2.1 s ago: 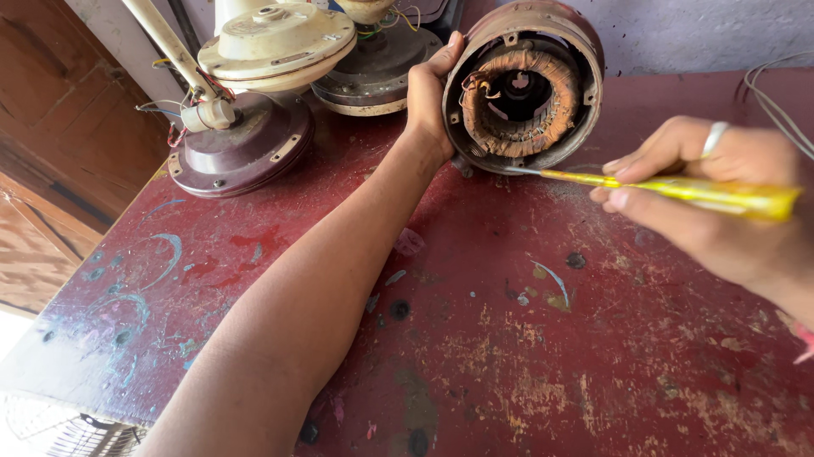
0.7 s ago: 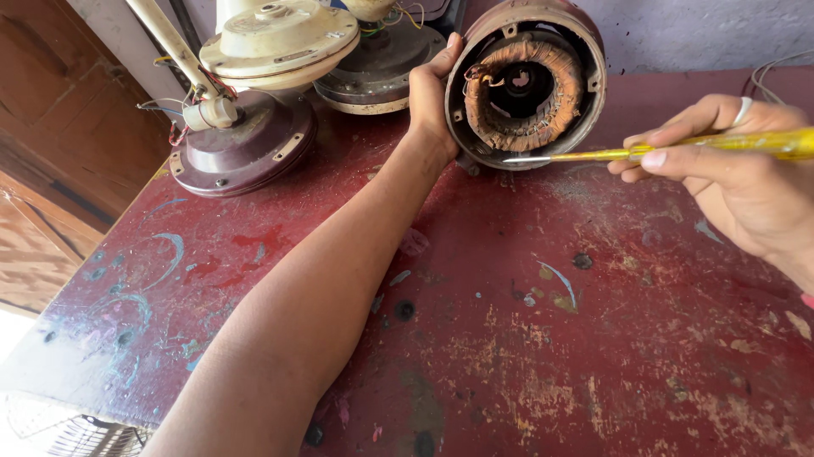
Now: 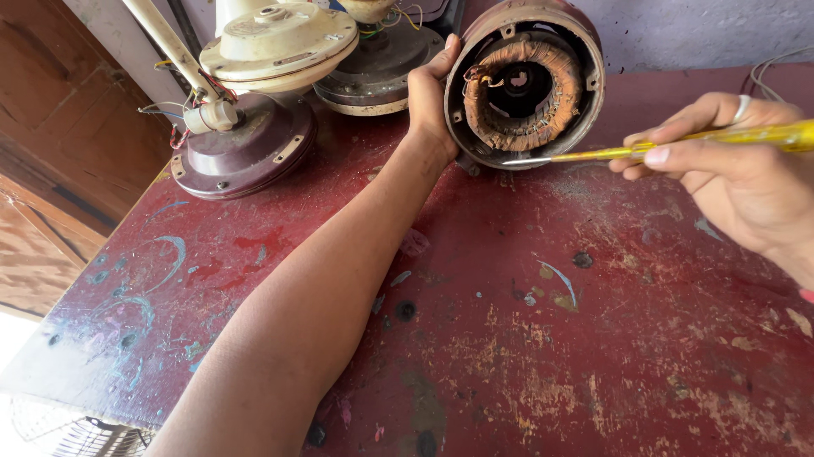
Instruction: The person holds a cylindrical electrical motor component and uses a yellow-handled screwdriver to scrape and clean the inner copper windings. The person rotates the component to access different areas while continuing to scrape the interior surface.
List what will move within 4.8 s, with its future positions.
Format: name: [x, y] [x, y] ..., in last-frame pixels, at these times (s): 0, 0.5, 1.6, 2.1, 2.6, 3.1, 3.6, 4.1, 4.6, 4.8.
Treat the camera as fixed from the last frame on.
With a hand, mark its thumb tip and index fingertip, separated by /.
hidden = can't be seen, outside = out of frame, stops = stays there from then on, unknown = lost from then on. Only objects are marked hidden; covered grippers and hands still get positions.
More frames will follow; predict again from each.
yellow-handled screwdriver: [664, 149] [631, 160] [626, 149] [633, 148] [628, 147] [632, 145] [649, 145] [625, 149] [615, 149] [617, 174]
right hand: [652, 155]/[655, 151] [636, 166]/[632, 154] [642, 151]/[635, 142] [634, 155]/[630, 143] [644, 150]/[637, 141] [646, 147]/[640, 138] [654, 151]/[646, 143] [643, 149]/[640, 141] [627, 153]/[624, 144] [618, 180]/[608, 168]

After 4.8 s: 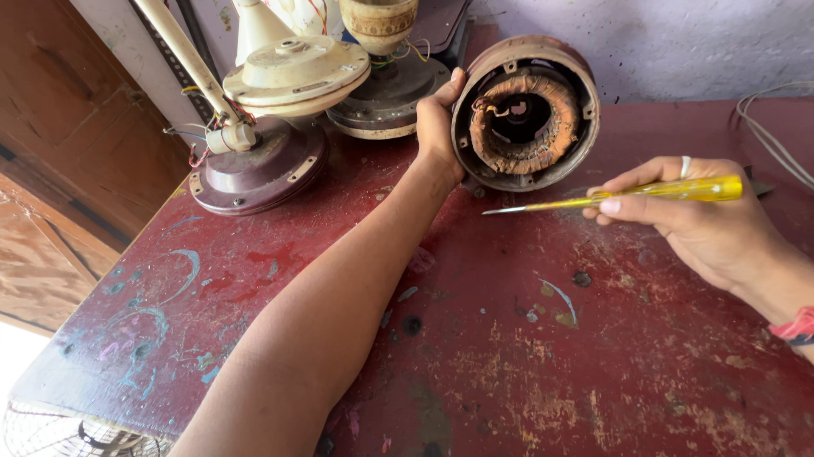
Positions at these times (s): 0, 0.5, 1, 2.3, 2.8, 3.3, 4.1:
yellow-handled screwdriver: [616, 198] [608, 204] [582, 218] [593, 212] [630, 208] [623, 198] [615, 202]
right hand: [616, 204]/[607, 191] [589, 209]/[592, 192] [554, 216]/[566, 213] [571, 221]/[581, 210] [599, 217]/[607, 209] [608, 201]/[613, 193] [596, 214]/[593, 194]

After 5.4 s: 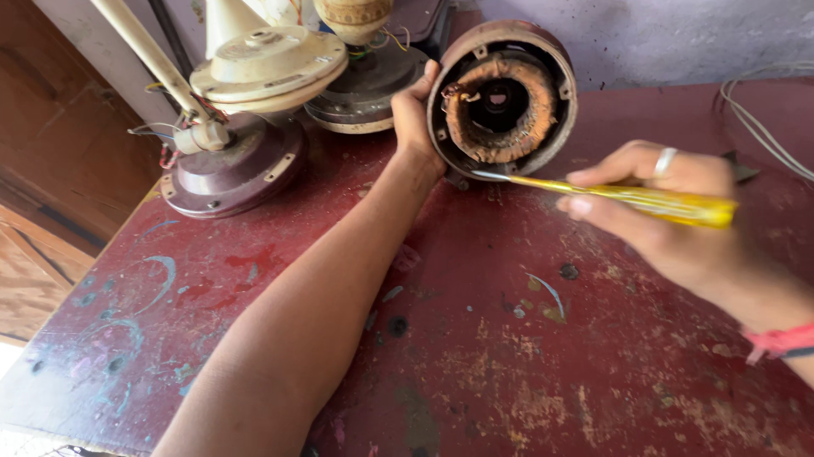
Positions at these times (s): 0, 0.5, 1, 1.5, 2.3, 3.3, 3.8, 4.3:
maroon motor housing with copper windings: [501, 103] [483, 100] [481, 101] [488, 102] [487, 103] [490, 103] [497, 103] [507, 91]
yellow-handled screwdriver: [604, 194] [581, 197] [570, 229] [583, 190] [583, 204] [589, 216] [616, 177] [614, 173]
left hand: [429, 62]/[456, 64] [414, 66]/[441, 66] [412, 71]/[440, 67] [418, 65]/[450, 64] [416, 70]/[444, 66] [420, 67]/[449, 64] [426, 69]/[451, 63] [461, 40]/[464, 42]
right hand: [572, 203]/[570, 189] [565, 204]/[561, 186] [539, 240]/[539, 230] [564, 198]/[560, 182] [553, 209]/[554, 197] [550, 227]/[552, 213] [593, 192]/[596, 173] [615, 169]/[612, 166]

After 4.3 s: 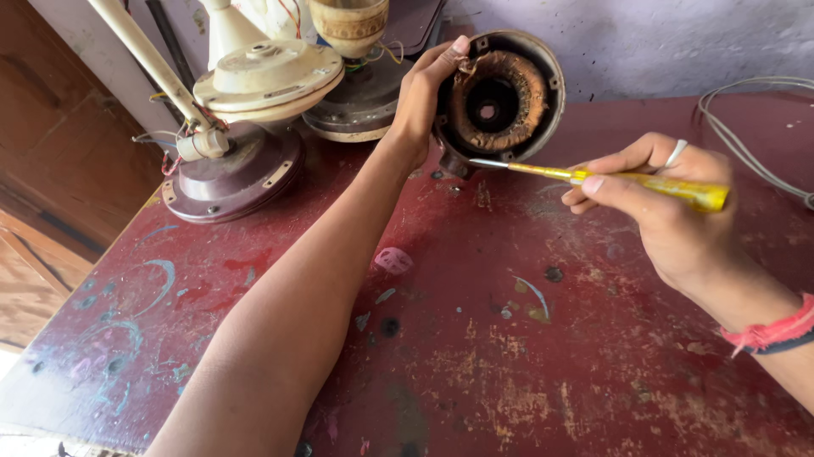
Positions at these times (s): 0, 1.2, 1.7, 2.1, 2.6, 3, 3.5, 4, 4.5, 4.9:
maroon motor housing with copper windings: [499, 102] [496, 120] [519, 132] [511, 138] [516, 122] [520, 118] [524, 114] [535, 112] [529, 111] [515, 113]
yellow-handled screwdriver: [599, 180] [631, 161] [582, 197] [577, 193] [600, 177] [612, 162] [691, 179] [643, 176] [645, 195] [649, 191]
left hand: [454, 53]/[457, 55] [450, 88]/[474, 64] [475, 108]/[505, 35] [476, 107]/[504, 56] [444, 125]/[495, 46] [503, 40]/[512, 57] [498, 35]/[514, 50] [499, 35]/[524, 36] [488, 38]/[513, 40] [478, 29]/[498, 49]
right hand: [600, 177]/[597, 174] [602, 150]/[612, 149] [540, 199]/[581, 185] [549, 194]/[575, 178] [570, 172]/[593, 95] [585, 159]/[604, 94] [788, 82]/[723, 117] [638, 176]/[618, 168] [645, 191]/[639, 187] [638, 198]/[640, 190]

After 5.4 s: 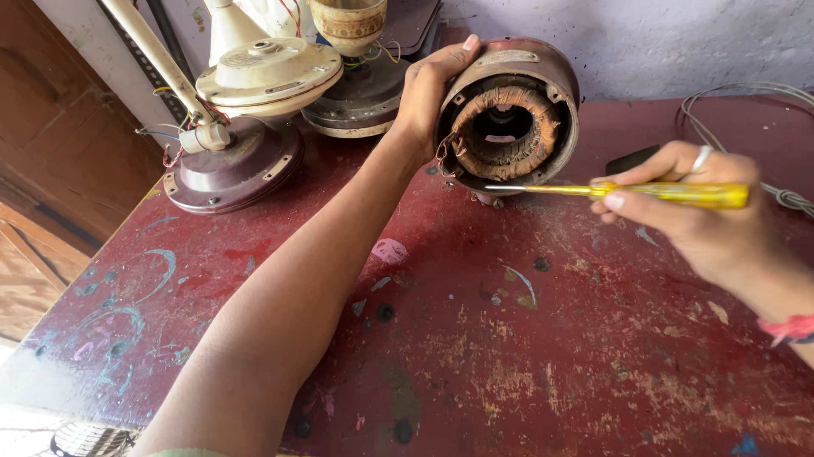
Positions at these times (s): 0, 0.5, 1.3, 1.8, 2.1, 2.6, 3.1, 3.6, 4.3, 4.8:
yellow-handled screwdriver: [618, 192] [626, 204] [638, 192] [624, 194] [617, 195] [633, 190] [612, 192] [626, 192] [606, 187] [641, 171]
left hand: [470, 37]/[492, 50] [454, 42]/[476, 54] [467, 38]/[493, 45] [474, 38]/[501, 47] [521, 88]/[525, 27] [515, 69]/[511, 31] [509, 62]/[513, 31] [489, 47]/[486, 33] [494, 50]/[490, 33] [498, 51]/[493, 32]
right hand: [624, 198]/[625, 190] [623, 207]/[621, 197] [630, 195]/[622, 189] [623, 197]/[619, 190] [617, 199]/[613, 191] [622, 194]/[616, 189] [613, 189]/[608, 185] [622, 187]/[617, 186] [596, 181]/[593, 185] [630, 170]/[624, 179]

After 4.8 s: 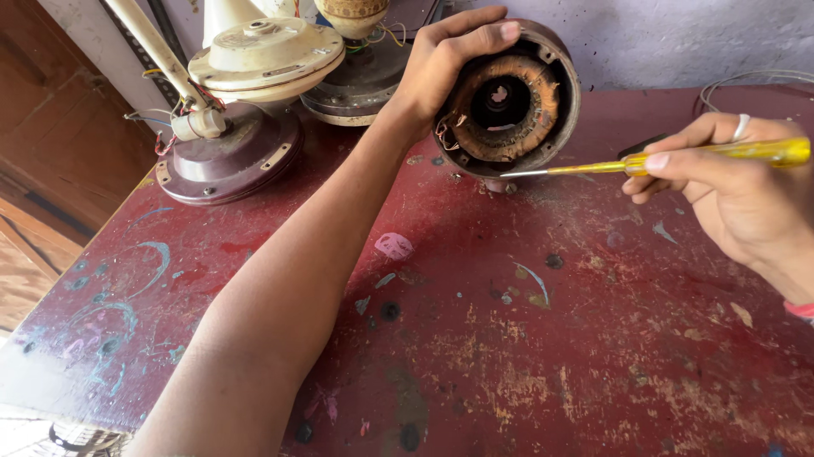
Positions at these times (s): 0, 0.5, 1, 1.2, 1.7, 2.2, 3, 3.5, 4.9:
yellow-handled screwdriver: [655, 163] [628, 156] [621, 156] [641, 153] [619, 157] [627, 159] [630, 157] [643, 155] [620, 162]
left hand: [508, 34]/[502, 14] [514, 37]/[508, 14] [521, 40]/[517, 12] [520, 37]/[514, 16] [520, 42]/[514, 14] [516, 43]/[512, 16] [518, 42]/[513, 15] [521, 41]/[519, 14] [520, 40]/[523, 14]
right hand: [643, 161]/[637, 171] [655, 152]/[644, 154] [652, 148]/[641, 151] [652, 149]/[642, 155] [647, 152]/[636, 150] [641, 159]/[630, 159] [646, 157]/[635, 155] [646, 153]/[637, 154] [639, 160]/[630, 161]

